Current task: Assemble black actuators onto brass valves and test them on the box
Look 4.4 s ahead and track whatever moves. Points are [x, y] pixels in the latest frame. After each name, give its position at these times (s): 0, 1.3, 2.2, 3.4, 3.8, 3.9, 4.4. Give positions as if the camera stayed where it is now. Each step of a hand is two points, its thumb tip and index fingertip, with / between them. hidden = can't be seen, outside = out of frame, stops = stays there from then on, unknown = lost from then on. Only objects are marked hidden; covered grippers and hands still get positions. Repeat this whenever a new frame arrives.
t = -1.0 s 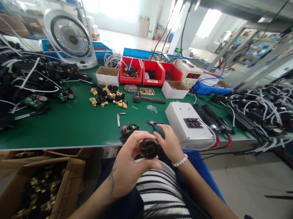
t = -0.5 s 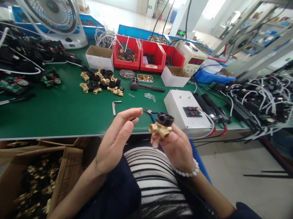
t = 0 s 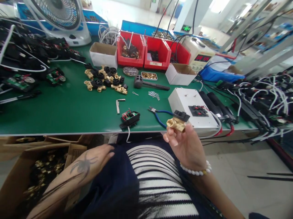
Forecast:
brass valve with black collar: [178, 122] [168, 143] [154, 142] [166, 141] [180, 152] [181, 150] [160, 135]
black actuator with circuit board: [130, 119] [135, 118] [141, 115] [157, 115] [172, 120] [173, 121] [149, 114]
left hand: [117, 153]/[121, 153] [141, 122]/[133, 110] [137, 117]/[140, 95] [165, 147]/[148, 108] [176, 154]/[163, 114] [179, 153]/[166, 114] [161, 140]/[146, 109]
right hand: [187, 122]/[172, 126] [161, 151]/[166, 135] [160, 149]/[153, 129] [190, 129]/[170, 115] [209, 109]/[176, 105] [210, 107]/[178, 107] [177, 99]/[155, 102]

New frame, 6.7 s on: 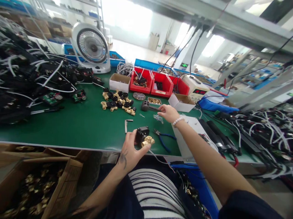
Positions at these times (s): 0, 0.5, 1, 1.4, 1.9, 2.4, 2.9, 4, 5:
brass valve with black collar: [147, 141] [151, 138] [149, 140] [153, 150] [163, 168] [160, 165] [145, 147] stops
black actuator with circuit board: [142, 133] [146, 132] [143, 135] [146, 136] [155, 145] [153, 144] [141, 137] stops
blue-handled cutting pliers: [163, 137] [163, 137] [163, 137] hidden hidden hidden [160, 136] [209, 118] [172, 128]
small metal cotter pin: hidden hidden hidden [160, 137] [161, 152] [155, 151] [144, 140] stops
left hand: [148, 144]/[140, 130] [149, 137]/[143, 130] [153, 146]/[143, 130] [151, 154]/[143, 129] [160, 167]/[149, 134] [158, 166]/[150, 134] [146, 150]/[140, 131] stops

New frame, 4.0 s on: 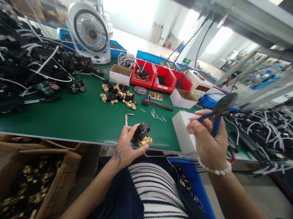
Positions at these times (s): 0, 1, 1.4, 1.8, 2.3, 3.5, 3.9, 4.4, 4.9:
brass valve with black collar: [145, 141] [145, 142] [147, 142] [149, 147] [148, 145] [151, 144] stops
black actuator with circuit board: [142, 131] [143, 131] [145, 132] [145, 136] [147, 134] stops
blue-handled cutting pliers: [217, 114] [175, 124] [161, 133] [163, 133] stops
dark gray mallet: [153, 103] [153, 103] [153, 103] [153, 103] [153, 103] [181, 123] [193, 118] [219, 110] [168, 136]
small metal cotter pin: [143, 134] [144, 135] [146, 136] [146, 137] [147, 139] [150, 137] [151, 137] [150, 137] hidden
left hand: [146, 145]/[140, 125] [146, 144]/[141, 125] [147, 145]/[143, 125] [148, 149]/[148, 128] [149, 146]/[146, 127] [152, 146]/[147, 126] stops
right hand: [186, 124]/[187, 117] [170, 129]/[167, 125] [159, 137]/[162, 131] [147, 138]/[149, 136] [152, 117]/[155, 116] [197, 141]/[197, 155] [203, 140]/[201, 155] [207, 136]/[204, 153] [188, 145]/[196, 160]

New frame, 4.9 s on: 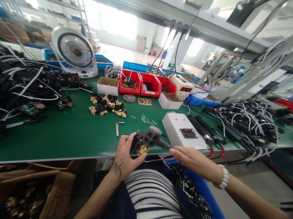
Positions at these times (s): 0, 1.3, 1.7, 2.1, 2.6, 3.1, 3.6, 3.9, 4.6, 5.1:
dark gray mallet: [156, 139] [183, 113] [154, 140] [152, 126] [130, 140] [160, 133] [156, 140] [156, 139] [156, 141] [165, 133]
left hand: [144, 151]/[137, 132] [145, 151]/[139, 132] [145, 151]/[139, 132] [146, 152]/[140, 135] [148, 153]/[147, 136] [147, 150]/[142, 140] [146, 150]/[141, 143] stops
right hand: [173, 144]/[183, 157] [178, 135]/[186, 152] [167, 147]/[179, 159] [153, 142]/[151, 141] [149, 143]/[145, 145] [157, 140]/[157, 140] [168, 147]/[176, 159] [169, 146]/[178, 157] [168, 146]/[176, 158] [169, 144]/[178, 156]

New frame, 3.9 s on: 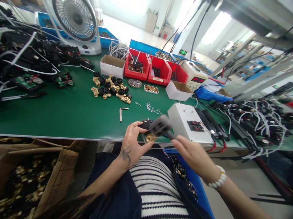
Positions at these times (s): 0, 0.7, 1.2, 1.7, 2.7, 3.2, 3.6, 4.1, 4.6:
dark gray mallet: [163, 129] [164, 131] [175, 123] [181, 117] [147, 126] [189, 114] [183, 117] [160, 128] [176, 117]
left hand: [151, 139]/[146, 132] [151, 139]/[145, 133] [150, 139]/[144, 132] [150, 139]/[144, 132] [150, 140]/[144, 125] [150, 138]/[144, 131] [150, 138]/[144, 131] stops
right hand: [178, 137]/[184, 149] [176, 137]/[182, 150] [178, 135]/[184, 148] [176, 133]/[183, 146] [150, 143]/[146, 131] [182, 127]/[176, 131] [182, 126]/[181, 141] [172, 130]/[179, 141] [178, 124]/[181, 138]

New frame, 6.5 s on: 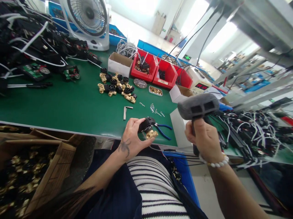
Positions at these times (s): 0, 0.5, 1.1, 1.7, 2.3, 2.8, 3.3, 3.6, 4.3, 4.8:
dark gray mallet: [198, 111] [160, 126] [175, 120] [156, 116] [160, 114] [170, 126] [172, 128] [164, 129] [165, 130] [194, 117]
left hand: [152, 138]/[147, 119] [152, 137]/[146, 119] [153, 138]/[147, 120] [153, 141]/[147, 132] stops
right hand: [182, 121]/[183, 138] [169, 128]/[176, 141] [173, 127]/[179, 141] [152, 131]/[154, 125] [150, 129]/[155, 128] [174, 130]/[178, 142] [176, 132]/[182, 144] [172, 133]/[180, 145] [170, 133]/[179, 144] [179, 127]/[185, 140]

